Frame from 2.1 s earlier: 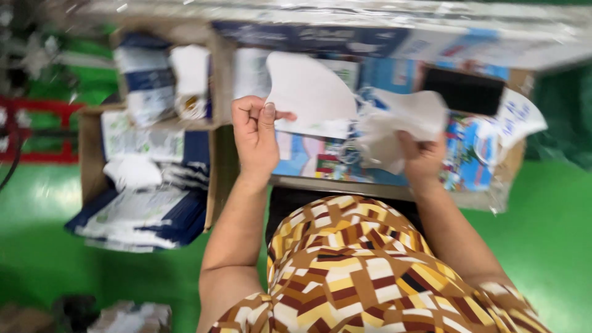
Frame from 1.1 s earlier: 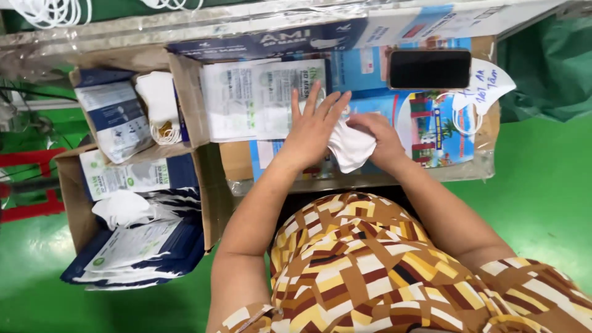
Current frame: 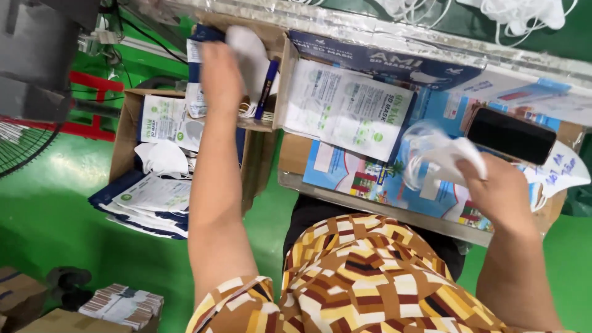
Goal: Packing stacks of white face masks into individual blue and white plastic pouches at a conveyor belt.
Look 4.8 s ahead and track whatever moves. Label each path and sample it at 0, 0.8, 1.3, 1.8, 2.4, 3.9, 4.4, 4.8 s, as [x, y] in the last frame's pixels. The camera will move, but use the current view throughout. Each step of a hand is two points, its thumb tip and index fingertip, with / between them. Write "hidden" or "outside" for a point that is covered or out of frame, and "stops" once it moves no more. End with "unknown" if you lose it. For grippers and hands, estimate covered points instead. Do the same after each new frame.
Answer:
stack of white face masks: [446, 157] [436, 159] [436, 155] [440, 150] [424, 151] hidden hidden hidden
blue and white plastic pouch: [377, 118] [377, 118] [368, 104] [380, 103] [373, 104] [428, 175] outside hidden
stack of white face masks: hidden hidden hidden hidden hidden outside outside [512, 90]
left hand: [229, 56]/[227, 49] [393, 129]/[388, 115] [375, 126]/[372, 116] [395, 132]/[398, 116] [383, 118]/[380, 114] [424, 158]/[419, 151] [522, 13]/outside [464, 96]/[466, 85]
right hand: [462, 166]/[464, 161] [438, 169]/[475, 144] [436, 168]/[439, 149] [441, 162]/[449, 146] [430, 162]/[437, 144] [413, 165]/[414, 162] [548, 132]/[547, 106] [522, 132]/[547, 100]

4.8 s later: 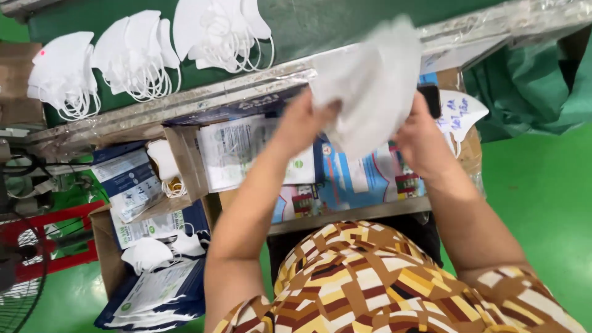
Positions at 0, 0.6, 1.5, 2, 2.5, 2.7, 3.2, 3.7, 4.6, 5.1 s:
stack of white face masks: [368, 88] [340, 153] [351, 150] [333, 144] [323, 197] [333, 185] [327, 176] [320, 166] hidden hidden
blue and white plastic pouch: [298, 162] [298, 162] [272, 145] [288, 140] [296, 195] [308, 193] [292, 179] [287, 172] [309, 171] [310, 181]
left hand: [337, 108]/[338, 96] [332, 173]/[336, 131] [306, 142]/[301, 140] [307, 162]/[303, 163] [331, 166]/[329, 161] [315, 158]/[314, 150] [337, 175]/[335, 172] [292, 155]/[290, 155] [311, 173]/[275, 129] [310, 176]/[299, 168]
right hand: [389, 121]/[398, 84] [334, 166]/[335, 140] [363, 162]/[359, 150] [332, 146]/[330, 138] [335, 191]/[321, 184] [327, 185]/[321, 177] [343, 198]/[334, 184] [322, 173]/[318, 158] [328, 157]/[329, 148] [341, 180]/[329, 163]

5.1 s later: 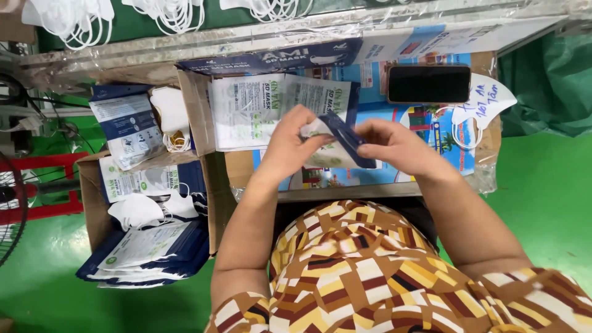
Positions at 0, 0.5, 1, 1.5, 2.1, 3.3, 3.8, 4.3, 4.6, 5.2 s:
blue and white plastic pouch: [335, 143] [344, 142] [353, 150] hidden hidden hidden hidden hidden hidden hidden
stack of white face masks: outside outside outside outside [390, 95] [393, 117] [383, 111] [364, 134] hidden hidden
blue and white plastic pouch: [319, 97] [319, 97] [319, 97] [319, 97] [319, 97] [309, 99] [333, 95] [341, 141] [345, 142] [350, 151]
stack of white face masks: [266, 8] [266, 8] [266, 8] [266, 8] [266, 8] [266, 8] [266, 8] [266, 8] [266, 8] outside
left hand: [331, 139]/[319, 130] [347, 135]/[341, 129] [358, 125]/[350, 119] outside [325, 103]/[304, 46] [340, 118]/[339, 105] [348, 128]/[343, 129] [348, 109]/[344, 106] [359, 119]/[357, 114] [354, 122]/[349, 117]
right hand: [362, 149]/[352, 129] [349, 138]/[346, 130] [372, 135]/[369, 131] [472, 79]/[463, 69] [394, 111]/[407, 92] [394, 134]/[395, 112] [368, 114]/[378, 106] [362, 151]/[353, 141] [353, 144]/[354, 140] [366, 128]/[365, 124]

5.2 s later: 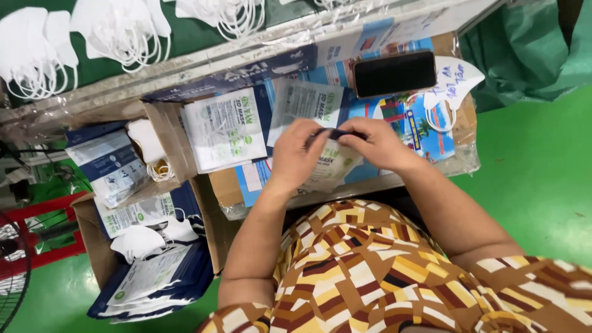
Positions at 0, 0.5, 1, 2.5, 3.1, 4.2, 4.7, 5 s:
blue and white plastic pouch: [331, 162] outside hidden hidden hidden hidden hidden hidden
stack of white face masks: outside outside [376, 88] [348, 142] [348, 146] hidden hidden hidden
blue and white plastic pouch: [310, 106] [310, 106] [310, 106] [317, 113] [329, 168] [337, 166] outside hidden
stack of white face masks: [220, 13] [220, 13] [220, 13] [220, 13] [220, 13] [220, 13] [220, 13] outside
left hand: [329, 134]/[323, 131] outside [340, 114]/[344, 96] [338, 134]/[332, 137] [341, 139]/[337, 133] [341, 139]/[337, 136] [336, 9]/outside outside
right hand: [345, 137]/[343, 133] [416, 91]/[402, 76] [394, 113]/[397, 73] [357, 146]/[357, 136] [355, 168]/[354, 167] [350, 136]/[347, 133] [481, 54]/[457, 44] [409, 106]/[398, 93]

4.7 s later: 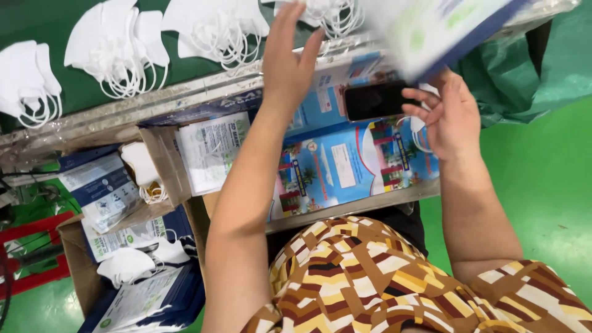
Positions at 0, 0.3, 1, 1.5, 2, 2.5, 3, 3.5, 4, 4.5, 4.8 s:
stack of white face masks: [324, 13] outside [312, 156] [381, 152] [302, 173] [304, 144] [293, 168] hidden hidden hidden hidden
blue and white plastic pouch: [213, 150] [213, 150] [213, 150] [213, 150] [220, 150] [250, 153] [293, 176] [305, 177] [461, 1] hidden hidden
stack of white face masks: [215, 28] [215, 28] [215, 28] [215, 28] [215, 28] [215, 28] [215, 28] [215, 28] [268, 2] [308, 137] [304, 157]
left hand: [319, 37]/[301, 6] outside [313, 180]/[303, 132] [264, 150]/[259, 137] [255, 139]/[252, 143] [296, 155]/[294, 156] [277, 146]/[277, 147] [298, 154]/[295, 150] [282, 9]/outside [277, 154]/[271, 119] [301, 173]/[296, 125]
right hand: [453, 78]/[432, 68] [391, 124]/[381, 112] [314, 183]/[323, 134] [357, 142]/[350, 139] [325, 167]/[314, 156] [309, 154]/[305, 140] [314, 193]/[299, 163] [323, 158]/[322, 154] [372, 123]/[363, 111] [331, 144]/[333, 127] [310, 170]/[310, 138]

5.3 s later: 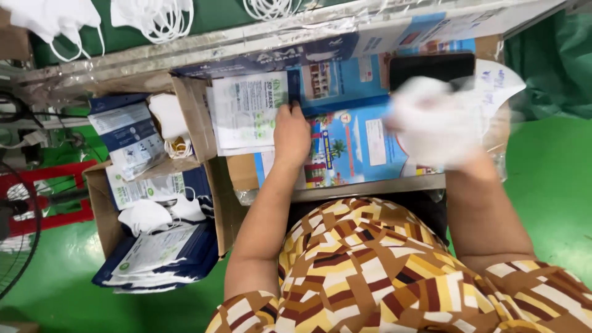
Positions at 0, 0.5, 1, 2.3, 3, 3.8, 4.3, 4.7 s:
stack of white face masks: [433, 122] [357, 115] [355, 117] [345, 111] [377, 120] [385, 97] [378, 100] [388, 96]
blue and white plastic pouch: [253, 111] [253, 111] [253, 111] [278, 107] [257, 111] stops
left hand: [302, 119]/[296, 100] [298, 111]/[289, 100] [294, 105]/[286, 97] [320, 122]/[311, 124] [311, 94]/[322, 68] [334, 115]/[336, 95] [326, 109]/[331, 96] [326, 112]/[330, 98]
right hand: [400, 135]/[399, 109] [372, 132]/[367, 110] [372, 137]/[360, 116] [347, 127]/[343, 116] [392, 116]/[388, 111] [432, 75]/[377, 79] [414, 84]/[377, 91] [405, 95]/[376, 100]

